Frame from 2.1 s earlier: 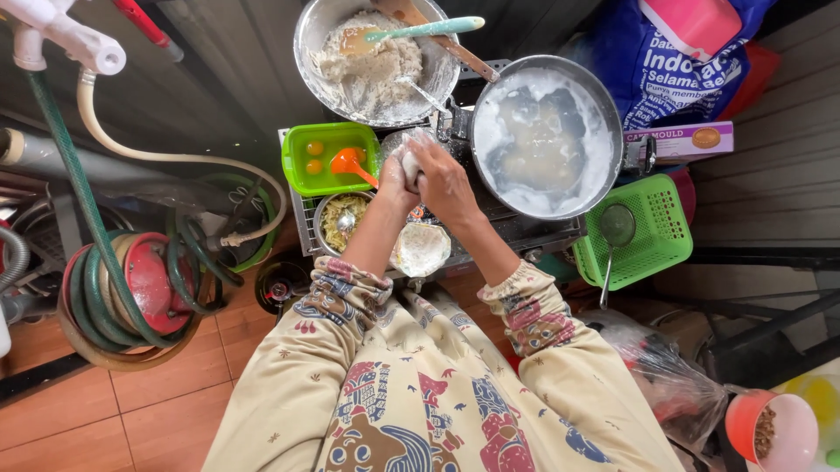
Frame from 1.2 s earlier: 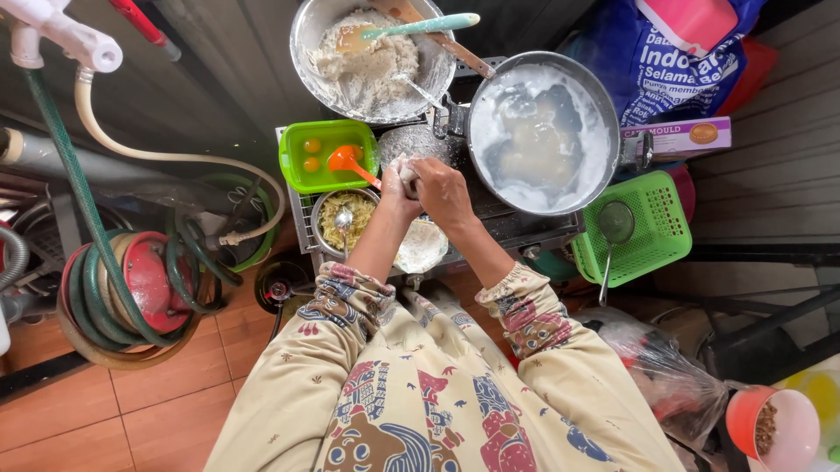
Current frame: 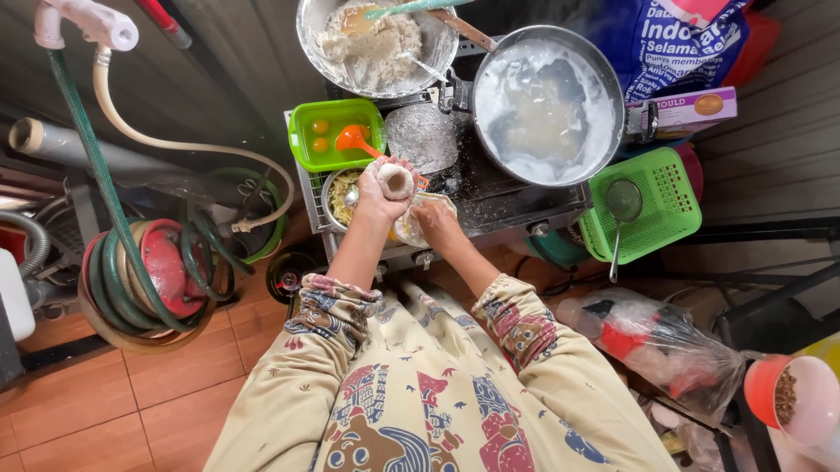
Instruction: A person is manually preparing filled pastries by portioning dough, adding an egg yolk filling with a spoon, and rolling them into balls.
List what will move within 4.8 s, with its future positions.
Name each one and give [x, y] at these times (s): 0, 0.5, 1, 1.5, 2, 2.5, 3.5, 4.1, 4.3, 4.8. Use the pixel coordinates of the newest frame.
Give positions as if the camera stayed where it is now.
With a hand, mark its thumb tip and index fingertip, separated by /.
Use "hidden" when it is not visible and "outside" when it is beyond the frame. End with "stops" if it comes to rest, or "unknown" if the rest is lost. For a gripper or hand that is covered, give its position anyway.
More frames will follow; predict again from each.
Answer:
white dough piece: [395, 181] [395, 179] [403, 179] [418, 156] [409, 159] [411, 159] [410, 170] [409, 164] [427, 147] [419, 170]
left hand: [381, 159]/[394, 158] [382, 157]/[394, 156] [392, 156]/[401, 157] [410, 118]/[428, 125] [409, 138]/[417, 143] [401, 130]/[416, 139] [406, 152]/[415, 152] [407, 147]/[415, 151] [407, 120]/[423, 129] [410, 141]/[427, 145]
right hand: [420, 220]/[417, 219] [427, 216]/[422, 217] [425, 176]/[430, 158] [426, 157]/[415, 135] [419, 162]/[407, 143] [421, 158]/[409, 134] [421, 168]/[411, 159] [409, 170]/[400, 142] [436, 160]/[422, 122] [428, 171]/[416, 151]

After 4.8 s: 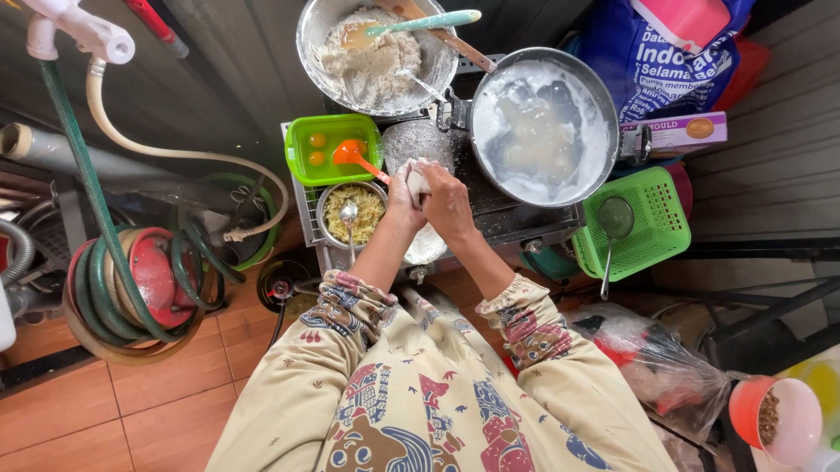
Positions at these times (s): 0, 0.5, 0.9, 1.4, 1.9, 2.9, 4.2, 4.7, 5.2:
left hand: [409, 155]/[426, 160] [408, 170]/[412, 178] [412, 152]/[426, 162] [414, 168]/[425, 170] [419, 179]/[415, 182] [412, 170]/[428, 174] [415, 153]/[434, 156] [418, 178]/[423, 178] [409, 170]/[430, 173]
right hand: [426, 187]/[415, 167] [420, 195]/[413, 179] [425, 179]/[418, 150] [429, 191]/[420, 178] [424, 193]/[418, 182] [431, 190]/[420, 176] [433, 182]/[414, 161] [427, 192]/[411, 182] [419, 203]/[411, 171]

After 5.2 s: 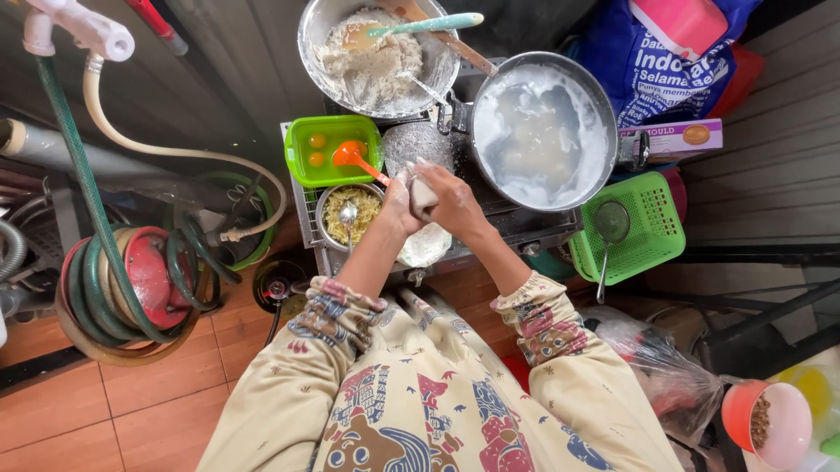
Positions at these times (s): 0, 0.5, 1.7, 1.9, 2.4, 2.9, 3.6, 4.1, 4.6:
white dough piece: [421, 195] [415, 209] [377, 207] [349, 202] [331, 198] [326, 201] [319, 201] stops
orange plastic ladle: [356, 160] [356, 160] [356, 160] [356, 160] [352, 129] [362, 146] [359, 162] [359, 149] [360, 140]
egg yolk: hidden hidden hidden hidden [355, 151] [355, 151] [342, 165] [341, 153] [342, 144]
left hand: [408, 172]/[429, 176] [412, 188]/[420, 191] [368, 185]/[377, 181] [336, 182]/[346, 174] [313, 182]/[323, 172] [309, 184]/[318, 175] [302, 184]/[310, 174] stops
right hand: [419, 205]/[412, 174] [430, 206]/[417, 197] [405, 172]/[402, 149] [390, 200]/[390, 166] [402, 162]/[397, 157] [402, 166]/[400, 160] [398, 169]/[395, 167] [399, 156]/[398, 155] [404, 146]/[402, 144]

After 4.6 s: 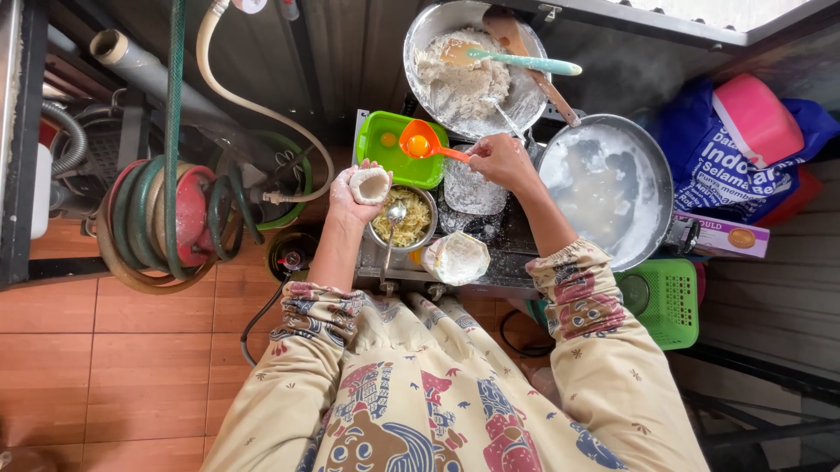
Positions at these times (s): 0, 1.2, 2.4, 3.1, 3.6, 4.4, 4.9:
white dough piece: [370, 185] [392, 172] [376, 178] [403, 180] [415, 182] [416, 184] [424, 192]
orange plastic ladle: [434, 147] [442, 135] [437, 138] [413, 161] stops
egg yolk: [417, 146] [418, 128] [376, 180] [403, 181] [415, 185] [410, 188] [416, 193]
left hand: [357, 168]/[367, 161] [376, 161]/[387, 156] [360, 167]/[374, 163] [387, 160]/[404, 157] [397, 158]/[418, 160] [403, 164]/[421, 161] [408, 169]/[420, 170]
right hand: [470, 164]/[468, 162] [497, 156]/[487, 150] [484, 170]/[477, 160] [456, 184]/[455, 173] [423, 203]/[427, 165] [422, 199]/[429, 163] [439, 214]/[452, 159]

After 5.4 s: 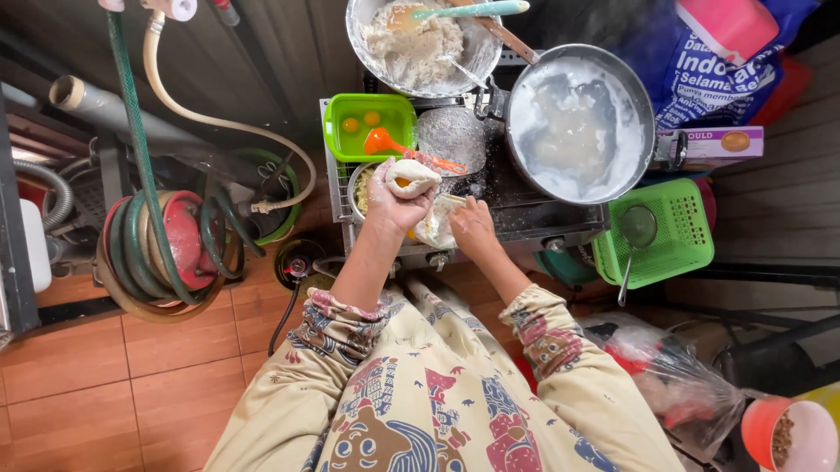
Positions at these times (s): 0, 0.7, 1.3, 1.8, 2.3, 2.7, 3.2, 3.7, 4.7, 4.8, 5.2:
white dough piece: [411, 178] [424, 183] [433, 174] [430, 173] [426, 174] [424, 174] [422, 172] [425, 170] [433, 186] [444, 186] [468, 187]
left hand: [393, 156]/[403, 165] [408, 158]/[417, 167] [424, 152]/[424, 163] [426, 148]/[421, 167] [428, 156]/[409, 182] [430, 148]/[427, 159] [428, 153]/[416, 169] [426, 158]/[424, 167] [422, 163]/[437, 171] [430, 163]/[445, 169] [457, 169]/[477, 163]
right hand: [454, 224]/[454, 224] [446, 186]/[460, 163] [431, 186]/[434, 161] [431, 178]/[437, 164] [417, 186]/[421, 159] [418, 186]/[423, 168] [411, 184]/[413, 169] [407, 187]/[407, 177] [444, 195]/[449, 178] [450, 205]/[466, 167] [489, 196]/[497, 179]

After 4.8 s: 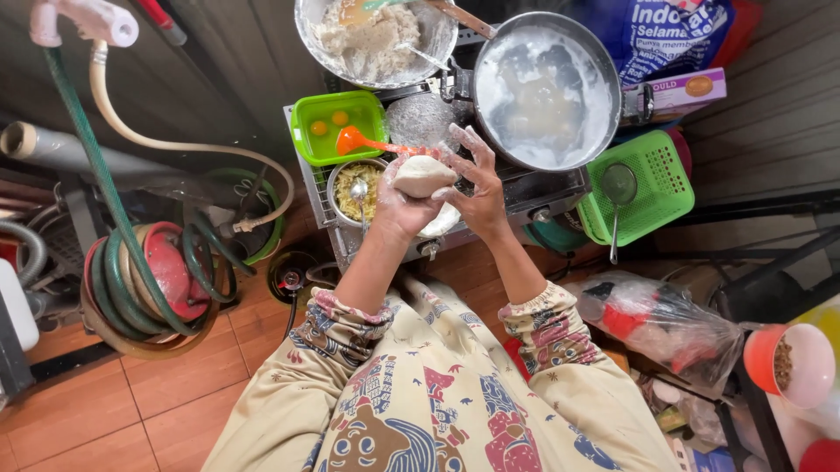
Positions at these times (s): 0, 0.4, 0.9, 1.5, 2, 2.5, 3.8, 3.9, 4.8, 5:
white dough piece: [423, 176] [447, 173] [487, 166] [528, 145] [538, 116] [536, 97] hidden hidden hidden hidden
left hand: [405, 155]/[421, 159] [433, 157]/[452, 148] [475, 145]/[489, 137] [518, 126]/[533, 120] [526, 98]/[538, 94] [515, 86]/[528, 86] [475, 91]/[468, 83] [449, 106]/[438, 97] [333, 180]/[326, 172] [336, 157]/[329, 148]
right hand: [432, 193]/[442, 153] [469, 179]/[474, 160] [506, 176]/[520, 136] [598, 135]/[603, 113] [648, 140]/[649, 128] [667, 142]/[669, 130] [591, 144]/[594, 129] [567, 148]/[568, 134] [442, 154]/[442, 140] [448, 108]/[445, 96]

